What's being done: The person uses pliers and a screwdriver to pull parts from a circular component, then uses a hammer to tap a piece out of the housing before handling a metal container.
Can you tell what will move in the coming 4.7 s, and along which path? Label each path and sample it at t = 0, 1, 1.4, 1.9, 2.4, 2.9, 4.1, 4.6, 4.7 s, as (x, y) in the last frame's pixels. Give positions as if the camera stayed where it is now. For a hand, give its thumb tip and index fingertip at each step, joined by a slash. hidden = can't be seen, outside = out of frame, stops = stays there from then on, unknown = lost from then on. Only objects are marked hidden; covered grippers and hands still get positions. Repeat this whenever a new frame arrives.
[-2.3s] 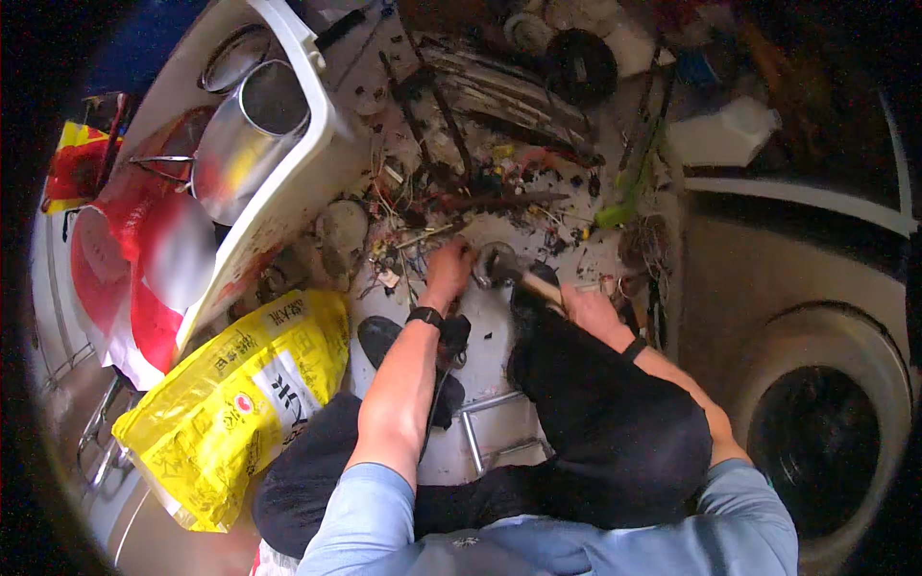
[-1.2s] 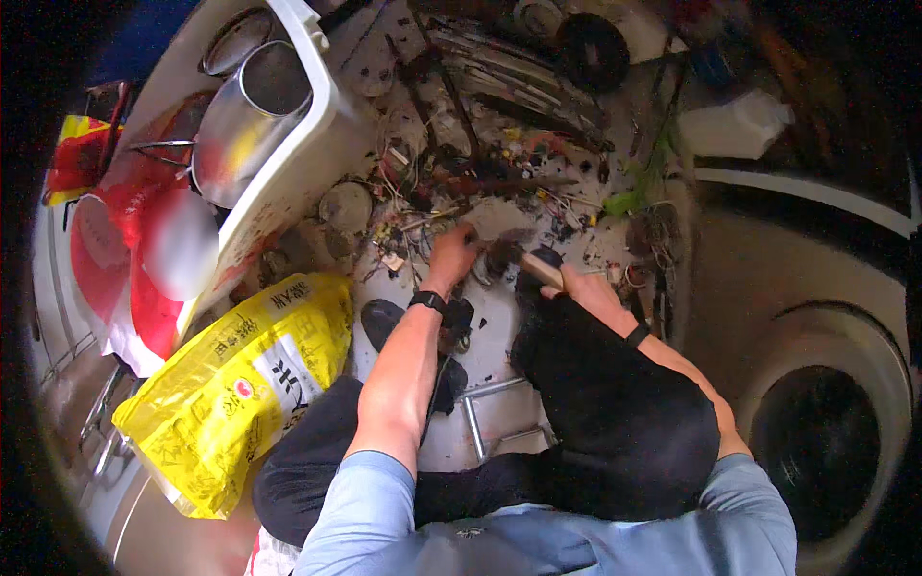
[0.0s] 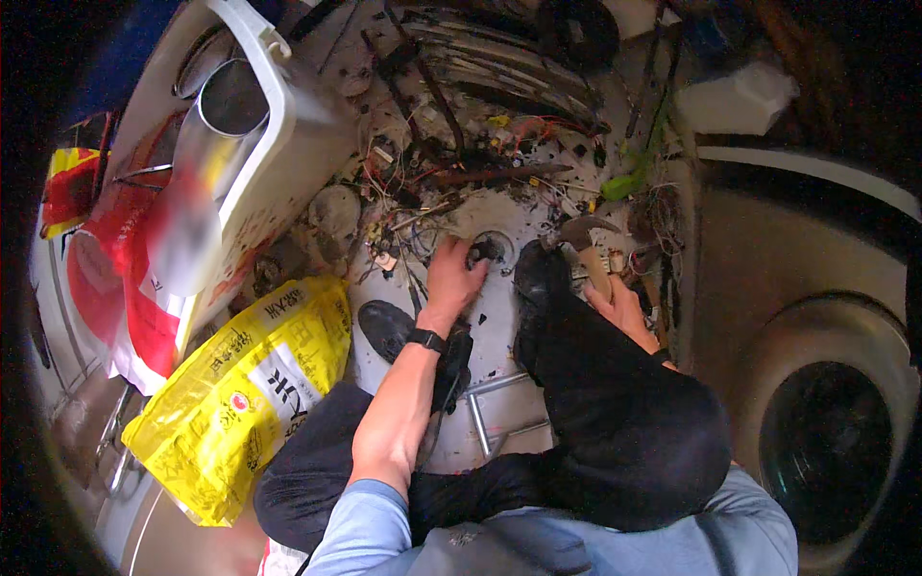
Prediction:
wooden-handled claw hammer: (594, 266) (612, 276) (615, 280) (622, 302) (630, 329) stops
round metal heating plate: (493, 252) (494, 252) (494, 252) (494, 252) (492, 250) (512, 234) (280, 268) (239, 376) (246, 363)
small black plastic piece: (477, 255) (442, 268) (450, 274) (457, 286) (481, 311) (489, 300) hidden hidden hidden
left hand: (481, 263)/(468, 239) (445, 272)/(449, 249) (445, 278)/(447, 263) (458, 293)/(462, 277) (478, 314)/(483, 300) (489, 308)/(484, 298) (257, 267)/(277, 246) (217, 386)/(235, 344) (221, 378)/(242, 336)
right hand: (590, 290)/(601, 282) (599, 298)/(605, 296) (596, 300)/(606, 298) (568, 255)/(578, 245) (513, 239)/(516, 227) (541, 224)/(542, 206) (603, 387)/(604, 379) (571, 375)/(577, 358) (571, 369)/(576, 352)

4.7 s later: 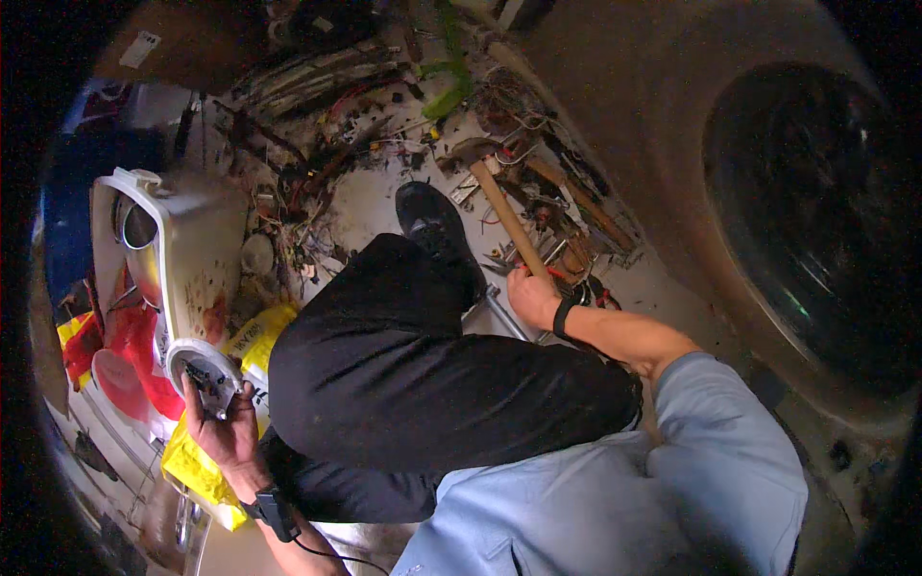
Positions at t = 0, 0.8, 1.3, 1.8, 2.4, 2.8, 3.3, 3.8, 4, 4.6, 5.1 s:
round metal heating plate: (205, 377) (193, 363) (192, 358) (172, 394) (167, 433) (177, 438) (189, 428) (195, 427) (193, 431) (204, 413) (197, 422)
red-handled long-nose pliers: (510, 271) (521, 272) (567, 254) (368, 548) (195, 510) (217, 370) (251, 354) (260, 353) (265, 357) (254, 343) (259, 351)
left hand: (185, 387)/(192, 359) (174, 381)/(174, 349) (173, 369)/(174, 337) (145, 407)/(147, 353) (154, 439)/(139, 385) (154, 440)/(148, 383) (163, 429)/(166, 363) (166, 415)/(173, 359) (164, 412)/(170, 363) (173, 384)/(178, 357) (163, 384)/(171, 364)
right hand: (516, 290)/(513, 271) (527, 286)/(532, 277) (563, 226)/(558, 232) (383, 520)/(363, 491) (240, 519)/(235, 495) (251, 365)/(234, 354) (292, 330)/(264, 326) (298, 333)/(275, 329) (292, 347)/(280, 336) (271, 320)/(257, 321) (282, 344)/(267, 334)

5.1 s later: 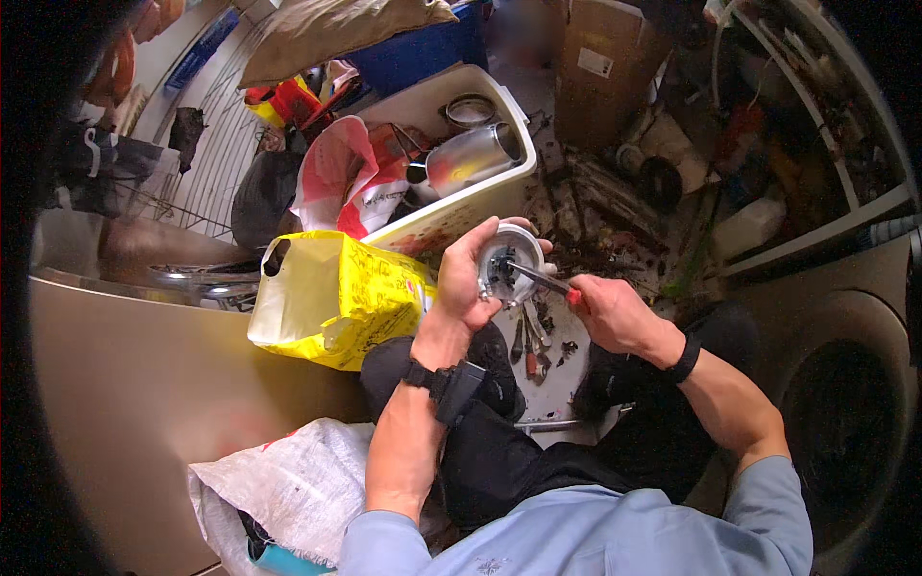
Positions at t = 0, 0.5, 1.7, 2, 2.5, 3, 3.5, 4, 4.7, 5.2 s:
round metal heating plate: (507, 265) (522, 282) (507, 269) (508, 265) (528, 285) (531, 317) (526, 313) (510, 290) (513, 282) (521, 290)
red-handled long-nose pliers: (571, 294) (585, 317) (583, 316) (573, 334) (582, 346) (588, 368) (576, 354) (567, 342) (562, 336) (559, 339)
left hand: (490, 218)/(526, 224) (506, 230)/(550, 237) (472, 219)/(523, 224) (459, 219)/(516, 212) (469, 213)/(561, 238) (528, 258)/(576, 294) (533, 278)/(561, 289) (493, 245)/(529, 249) (480, 235)/(523, 237) (497, 241)/(538, 247)
right hand: (575, 307)/(576, 293) (582, 350)/(589, 350) (586, 341)/(585, 341) (573, 363)/(570, 374) (583, 371)/(570, 384) (580, 393)/(590, 415) (570, 374)/(586, 378) (563, 366)/(576, 370) (568, 351)/(570, 351) (570, 347)/(575, 340)

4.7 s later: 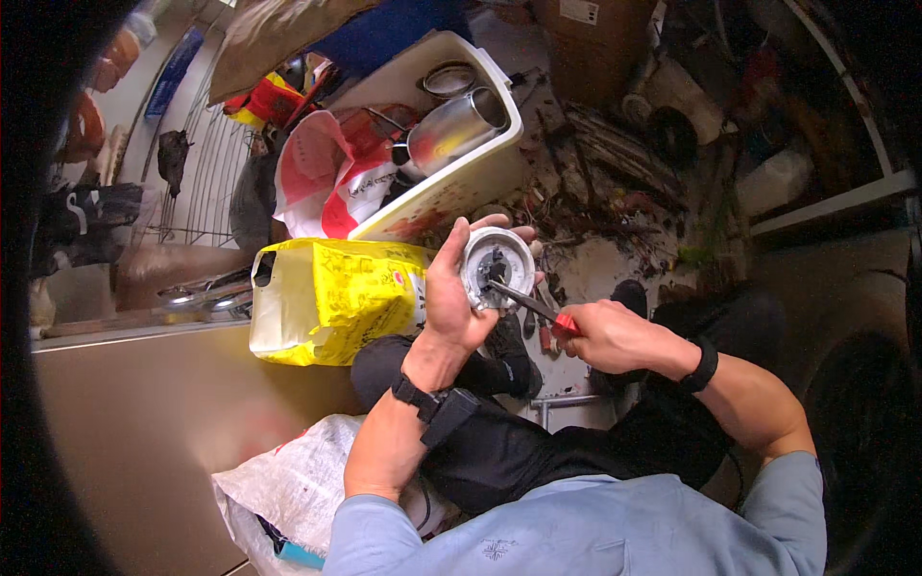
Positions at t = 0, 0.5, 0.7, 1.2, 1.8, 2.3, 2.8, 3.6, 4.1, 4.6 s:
round metal heating plate: (497, 269) (506, 279) (488, 262) (471, 261) (484, 261) (522, 256) (539, 260) (529, 251) (547, 261) (563, 271)
red-handled long-nose pliers: (560, 321) (558, 324) (553, 330) (562, 320) (605, 304) (583, 335) (586, 329) (612, 303) (612, 299) (616, 309)
left hand: (455, 221)/(505, 217) (473, 226)/(521, 227) (442, 213)/(492, 207) (420, 218)/(475, 205) (425, 218)/(486, 208) (481, 215)/(522, 208) (514, 219)/(541, 208) (486, 208)/(530, 199) (516, 207)/(565, 213) (539, 211)/(593, 231)
right hand: (566, 339)/(572, 337) (571, 332)/(577, 324) (564, 332)/(568, 322) (557, 340)/(561, 338) (595, 313)/(588, 328) (580, 359)/(586, 363) (582, 353)/(587, 362) (595, 321)/(609, 345) (627, 315)/(626, 295) (632, 317)/(631, 303)

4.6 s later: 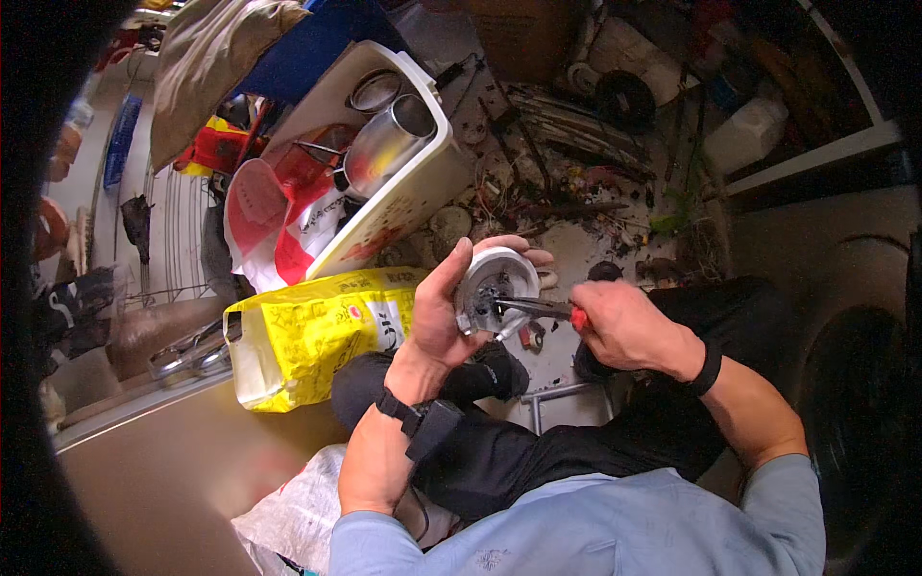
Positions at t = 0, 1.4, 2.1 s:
round metal heating plate: (497, 294) (474, 263) (456, 265)
red-handled long-nose pliers: (573, 314) (594, 287) (581, 270)
left hand: (461, 235)/(528, 242) (430, 217)/(472, 211) (392, 228)/(453, 208)
right hand: (593, 319)/(589, 306) (592, 307)/(601, 316) (587, 288)/(587, 269)

